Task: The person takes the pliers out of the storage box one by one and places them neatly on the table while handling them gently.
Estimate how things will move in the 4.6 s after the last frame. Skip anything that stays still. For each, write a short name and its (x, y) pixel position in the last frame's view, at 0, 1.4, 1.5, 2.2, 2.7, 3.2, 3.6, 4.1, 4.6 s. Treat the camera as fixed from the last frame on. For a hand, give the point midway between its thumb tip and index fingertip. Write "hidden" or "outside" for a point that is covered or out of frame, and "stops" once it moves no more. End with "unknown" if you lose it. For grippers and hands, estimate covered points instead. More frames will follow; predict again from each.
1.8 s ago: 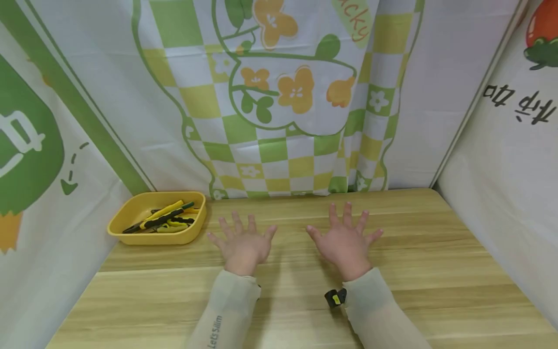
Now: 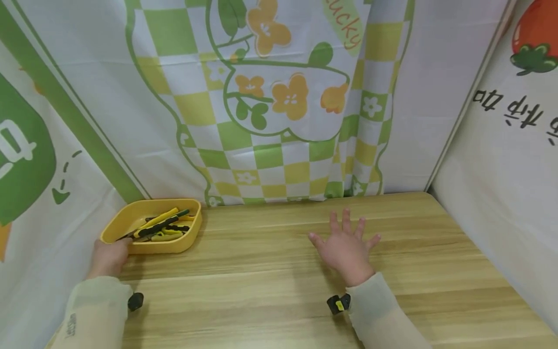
yellow plastic storage box: (152, 227) (163, 231) (163, 231) (165, 231) (176, 233) (191, 236) (201, 238) (213, 243) (217, 243)
large yellow and black pliers: (155, 224) (162, 230) (162, 230) (164, 230) (172, 233) (185, 236) (195, 239) (209, 242) (212, 242)
green and yellow handled pliers: hidden hidden hidden hidden (185, 243) (200, 247) (210, 249) (223, 252) (226, 253)
left hand: (113, 237) (121, 235) (123, 233) (128, 233) (141, 234) (156, 240) (166, 243) (173, 245) (174, 243)
right hand: (313, 220) (311, 225) (311, 226) (311, 231) (311, 232) (311, 227) (311, 227) (311, 231) (312, 232)

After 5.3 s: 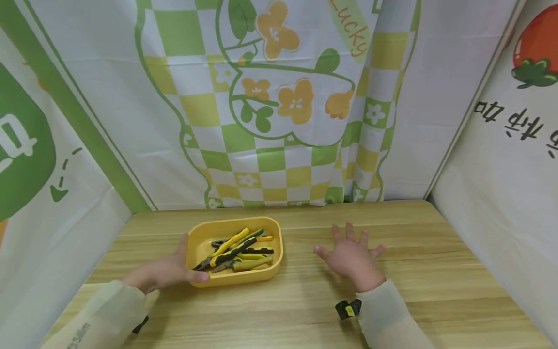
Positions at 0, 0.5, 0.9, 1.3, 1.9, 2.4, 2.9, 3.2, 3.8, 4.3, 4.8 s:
yellow plastic storage box: (235, 251) (252, 257) (265, 262) (278, 267) (289, 272) (292, 275) (296, 281) stops
large yellow and black pliers: (227, 251) (244, 257) (254, 262) (266, 266) (276, 272) (279, 275) (281, 280) stops
green and yellow handled pliers: (242, 263) (260, 269) (273, 275) (285, 279) (295, 285) (298, 288) (300, 295) stops
left hand: (190, 252) (207, 257) (218, 261) (230, 266) (240, 272) (243, 276) (244, 280) stops

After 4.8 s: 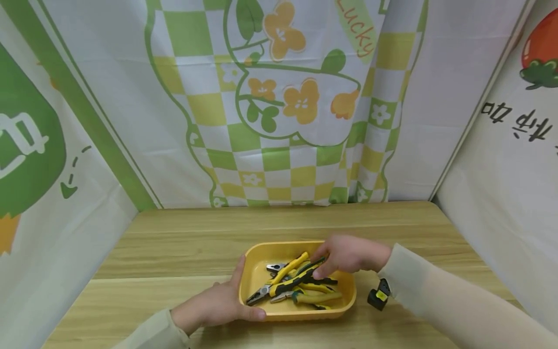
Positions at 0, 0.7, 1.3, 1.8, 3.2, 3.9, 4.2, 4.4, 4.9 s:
large yellow and black pliers: (284, 279) (284, 280) (284, 278) (280, 279) (309, 215) (361, 207) (375, 228) (383, 231) (382, 247)
right hand: (303, 266) (302, 271) (301, 269) (297, 264) (327, 221) (365, 232) (382, 249) (389, 255) (390, 268)

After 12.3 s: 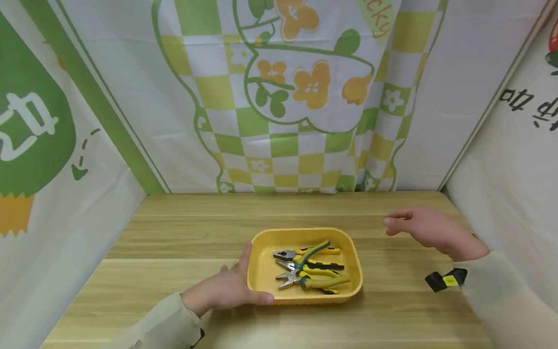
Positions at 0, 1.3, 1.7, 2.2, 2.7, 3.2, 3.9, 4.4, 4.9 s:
green and yellow handled pliers: (308, 274) (308, 274) (308, 274) (301, 275) (299, 275) (299, 275) (300, 248) (324, 215) (351, 206)
right hand: (374, 218) (318, 241) (319, 249) (319, 253) (320, 260) (319, 255) (322, 243) (338, 229) (361, 226)

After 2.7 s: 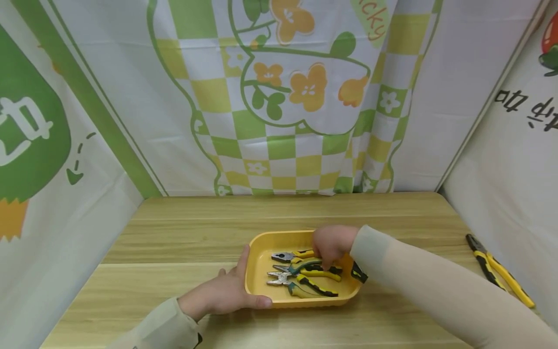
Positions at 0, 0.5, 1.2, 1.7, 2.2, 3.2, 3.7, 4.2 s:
green and yellow handled pliers: (297, 277) (297, 278) (297, 250) (321, 217) (348, 208) (366, 245) (368, 250) (364, 249)
right hand: (318, 262) (317, 257) (320, 245) (336, 231) (358, 228) (388, 253) (382, 261) (358, 257)

